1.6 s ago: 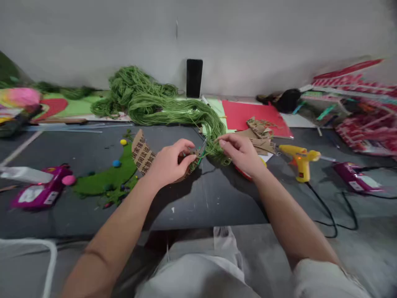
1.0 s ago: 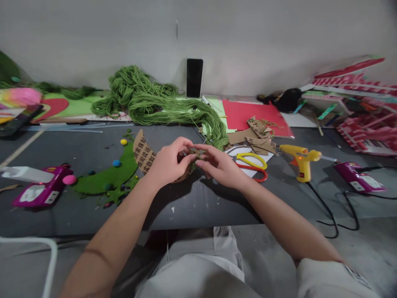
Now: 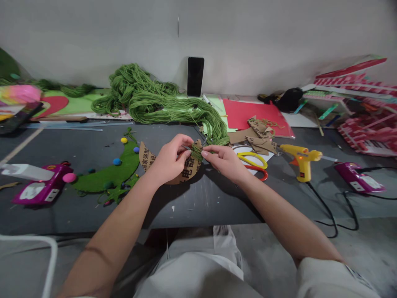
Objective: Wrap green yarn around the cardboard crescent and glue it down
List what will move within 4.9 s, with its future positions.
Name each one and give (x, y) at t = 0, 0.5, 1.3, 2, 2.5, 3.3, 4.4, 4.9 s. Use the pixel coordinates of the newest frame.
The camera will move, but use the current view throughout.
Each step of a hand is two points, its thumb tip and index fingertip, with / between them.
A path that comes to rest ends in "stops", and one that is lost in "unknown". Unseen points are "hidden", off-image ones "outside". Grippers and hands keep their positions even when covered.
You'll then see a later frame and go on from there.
printed cardboard crescent: (177, 172) (179, 165) (178, 162) (177, 156) (175, 151) (187, 160) (178, 155) (176, 153)
green yarn strand: (199, 151) (203, 148) (202, 148) (203, 147) (212, 143) (214, 147) (208, 153) (209, 152)
left hand: (188, 152)/(192, 145) (192, 151)/(187, 159) (187, 145)/(185, 156) (196, 161)/(190, 145) (193, 164)/(194, 145) (203, 175)/(209, 160) (198, 161)/(194, 145) (195, 162)/(197, 138)
right hand: (201, 153)/(200, 157) (204, 148)/(206, 155) (202, 150)/(202, 157) (204, 148)/(205, 157) (218, 137)/(214, 144) (217, 142)/(213, 148) (211, 155)/(209, 161) (213, 154)/(210, 163)

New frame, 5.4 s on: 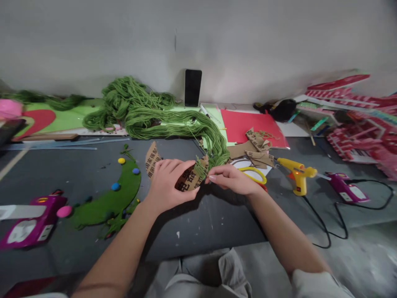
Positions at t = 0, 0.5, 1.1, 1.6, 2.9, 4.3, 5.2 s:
printed cardboard crescent: (177, 176) (176, 177) (162, 168) (161, 171) (179, 192) (170, 185) (167, 186)
green yarn strand: (207, 175) (208, 172) (191, 164) (190, 167) (202, 186) (198, 177) (198, 178)
left hand: (195, 184)/(193, 164) (195, 183)/(196, 162) (183, 173)/(183, 153) (181, 176)/(176, 156) (195, 207)/(199, 192) (193, 196)/(193, 178) (191, 189)/(183, 176)
right hand: (209, 178)/(206, 185) (209, 179)/(208, 180) (190, 165)/(187, 158) (190, 171)/(190, 174) (200, 184)/(211, 188) (198, 175)/(200, 179) (201, 183)/(206, 187)

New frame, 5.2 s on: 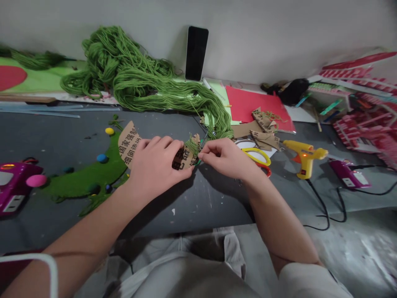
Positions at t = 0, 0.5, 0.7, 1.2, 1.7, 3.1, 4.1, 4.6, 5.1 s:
printed cardboard crescent: (161, 160) (163, 157) (168, 156) (182, 182) (182, 175) (171, 157) (166, 169) (159, 162) (162, 160)
green yarn strand: (198, 153) (201, 152) (203, 153) (212, 178) (211, 167) (210, 165) (196, 161) (196, 154) (201, 152)
left hand: (189, 164)/(181, 150) (191, 163)/(182, 147) (193, 166)/(184, 146) (193, 207)/(206, 179) (197, 197)/(204, 170) (196, 170)/(188, 147) (190, 182)/(182, 168) (187, 169)/(177, 157) (192, 167)/(180, 150)
right hand: (201, 159)/(206, 163) (202, 159)/(206, 161) (206, 159)/(208, 162) (214, 179)/(213, 180) (210, 166)/(213, 169) (216, 175)/(212, 177) (197, 161)/(201, 164) (198, 154)/(204, 159) (201, 156)/(207, 160)

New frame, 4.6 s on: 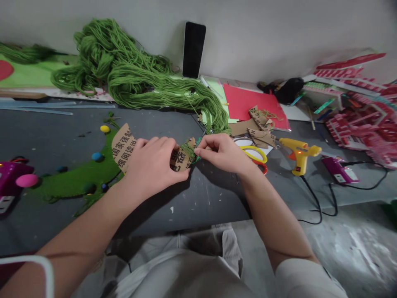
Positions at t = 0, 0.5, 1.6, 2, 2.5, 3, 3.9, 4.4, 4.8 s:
printed cardboard crescent: (157, 161) (160, 158) (183, 180) (177, 179) (160, 160) (160, 156) (178, 176) (170, 171) (162, 168)
green yarn strand: (194, 151) (199, 150) (207, 169) (204, 164) (196, 150) (200, 147) (206, 174) (198, 164) (195, 155)
left hand: (185, 167)/(175, 155) (191, 165)/(178, 148) (198, 208)/(204, 176) (196, 207)/(198, 180) (190, 166)/(180, 155) (189, 163)/(177, 147) (190, 199)/(200, 177) (192, 191)/(191, 171) (193, 176)/(183, 163)
right hand: (196, 152)/(202, 157) (199, 153)/(205, 157) (202, 171)/(215, 165) (200, 160)/(216, 157) (198, 153)/(204, 158) (201, 150)/(207, 157) (209, 177)/(214, 178) (199, 162)/(205, 165) (200, 155)/(200, 158)

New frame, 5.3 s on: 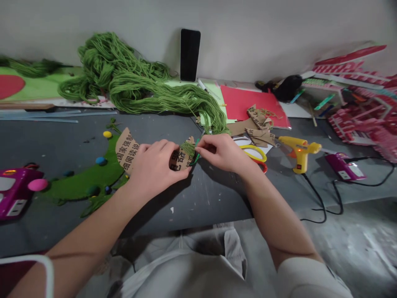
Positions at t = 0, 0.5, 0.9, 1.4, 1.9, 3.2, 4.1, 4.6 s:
printed cardboard crescent: (158, 162) (166, 159) (176, 169) (170, 168) (160, 163) (167, 169) (170, 166) (172, 172)
green yarn strand: (195, 149) (203, 153) (205, 165) (199, 159) (195, 150) (199, 164) (206, 157) (205, 167)
left hand: (186, 166)/(177, 154) (190, 169)/(184, 149) (189, 190)/(196, 168) (192, 185)/(191, 166) (188, 169)/(181, 155) (191, 185)/(188, 168) (191, 180)/(188, 157) (191, 191)/(193, 177)
right hand: (198, 151)/(201, 154) (204, 156)/(208, 158) (208, 168)/(205, 171) (204, 156)/(204, 161) (199, 151)/(201, 154) (205, 162)/(207, 166) (206, 160)/(207, 165) (208, 164)/(214, 167)

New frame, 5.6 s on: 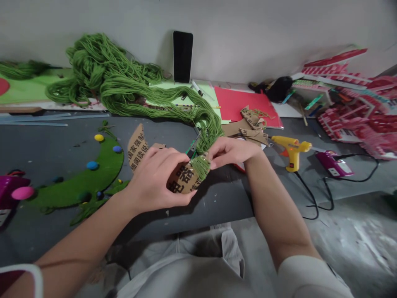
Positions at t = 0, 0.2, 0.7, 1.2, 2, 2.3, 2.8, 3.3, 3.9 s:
printed cardboard crescent: (167, 171) (174, 181) (173, 179) (156, 167) (174, 182) (168, 178) (156, 167) (161, 165) (168, 171)
green yarn strand: (209, 166) (211, 176) (202, 175) (192, 151) (206, 178) (199, 169) (194, 152) (197, 162) (206, 162)
left hand: (191, 187)/(187, 164) (193, 200)/(198, 176) (192, 199)/(195, 180) (183, 170)/(174, 155) (189, 201)/(198, 182) (191, 195)/(191, 175) (184, 169)/(175, 155) (187, 175)/(180, 156) (189, 190)/(188, 164)
right hand: (210, 169)/(209, 172) (214, 182)/(211, 183) (209, 172)/(205, 178) (197, 153)/(200, 158) (209, 178)/(206, 180) (206, 166)/(204, 172) (199, 154)/(201, 159) (199, 165)/(201, 170) (204, 167)/(200, 171)

